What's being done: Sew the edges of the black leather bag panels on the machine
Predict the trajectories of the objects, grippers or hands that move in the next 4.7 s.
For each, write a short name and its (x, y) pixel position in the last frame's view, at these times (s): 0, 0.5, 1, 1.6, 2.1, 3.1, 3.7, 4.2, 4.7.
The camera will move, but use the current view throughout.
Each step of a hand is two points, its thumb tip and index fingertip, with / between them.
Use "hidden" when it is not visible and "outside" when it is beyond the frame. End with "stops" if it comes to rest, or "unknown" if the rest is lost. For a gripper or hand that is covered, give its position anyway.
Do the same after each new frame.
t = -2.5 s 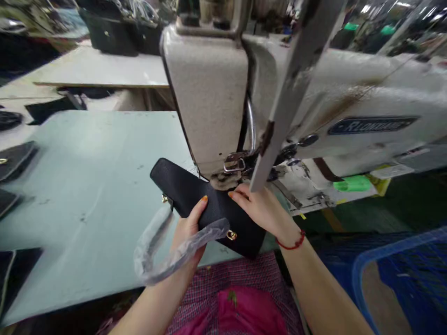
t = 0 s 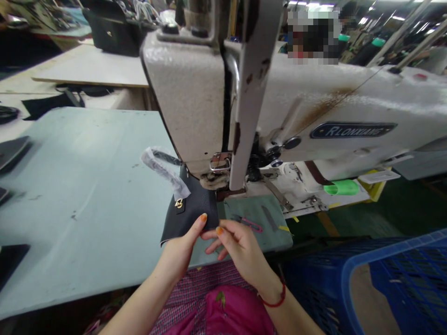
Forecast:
black leather bag panel with wrapped handle: (192, 200) (190, 200) (191, 200) (185, 190) (177, 183) hidden (172, 210) (164, 235) (174, 220)
left hand: (202, 218)/(202, 216) (205, 219)/(200, 233) (205, 219)/(204, 230) (205, 199)/(201, 214) (204, 189)/(192, 203) unknown
right hand: (216, 226)/(206, 230) (214, 219)/(212, 235) (215, 216)/(214, 233) (216, 203)/(208, 214) (212, 232)/(206, 242) (221, 222)/(216, 226) (203, 199)/(212, 218) (210, 196)/(221, 212) (215, 211)/(225, 227)

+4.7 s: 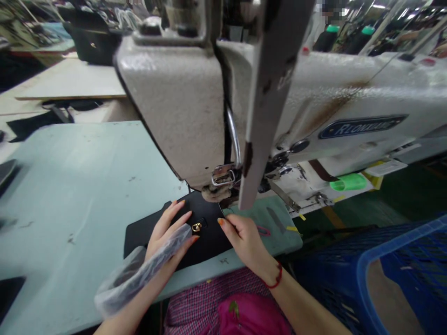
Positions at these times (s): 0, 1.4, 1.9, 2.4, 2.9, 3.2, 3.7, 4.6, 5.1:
black leather bag panel with wrapped handle: (178, 234) (155, 235) (158, 234) (156, 223) (149, 225) (145, 224) (143, 219) (159, 259) (157, 262)
left hand: (193, 232)/(191, 213) (182, 223)/(188, 212) (177, 203)/(178, 202) (179, 194)/(161, 206) (200, 210)/(210, 222) (207, 208)/(206, 218) (207, 198)/(198, 217) (209, 199)/(207, 213) (205, 217)/(212, 222)
right hand: (221, 220)/(233, 235) (222, 229)/(225, 251) (218, 214)/(220, 238) (214, 201)/(210, 221) (213, 202)/(211, 218) (219, 221)/(214, 237) (222, 242)/(218, 255) (223, 242)/(222, 259) (240, 237)/(231, 249)

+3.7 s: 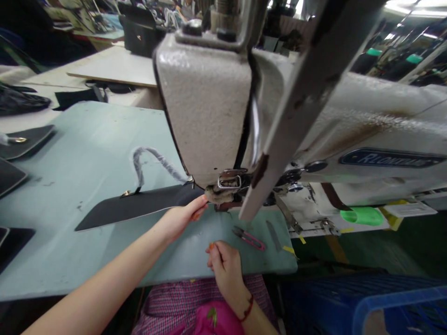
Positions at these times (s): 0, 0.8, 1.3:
black leather bag panel with wrapped handle: (145, 204) (151, 247) (148, 249)
left hand: (208, 198)/(196, 214) (210, 199)/(205, 213) (203, 216)/(209, 223)
right hand: (214, 245)/(207, 257) (215, 245)/(210, 262) (232, 245)/(222, 255)

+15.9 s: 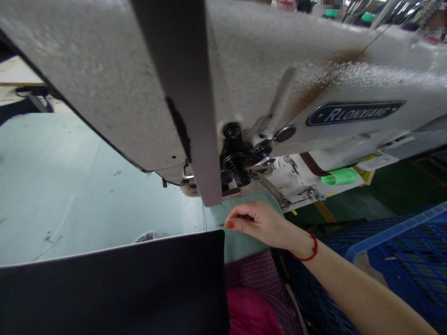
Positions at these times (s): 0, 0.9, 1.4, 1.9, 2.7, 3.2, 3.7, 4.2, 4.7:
black leather bag panel with wrapped handle: hidden hidden hidden hidden (193, 292) (195, 280) (195, 278) stops
pink thread snips: (239, 221) (236, 221) (245, 221) (201, 259) (211, 255) (204, 223) (209, 226) stops
right hand: (225, 226)/(230, 231) (223, 223)/(227, 229) (231, 221)/(232, 236) (191, 252)/(178, 254) (192, 257)/(201, 265) (195, 224)/(195, 224) (195, 227)/(195, 229) (197, 227)/(198, 228) (201, 226)/(201, 227)

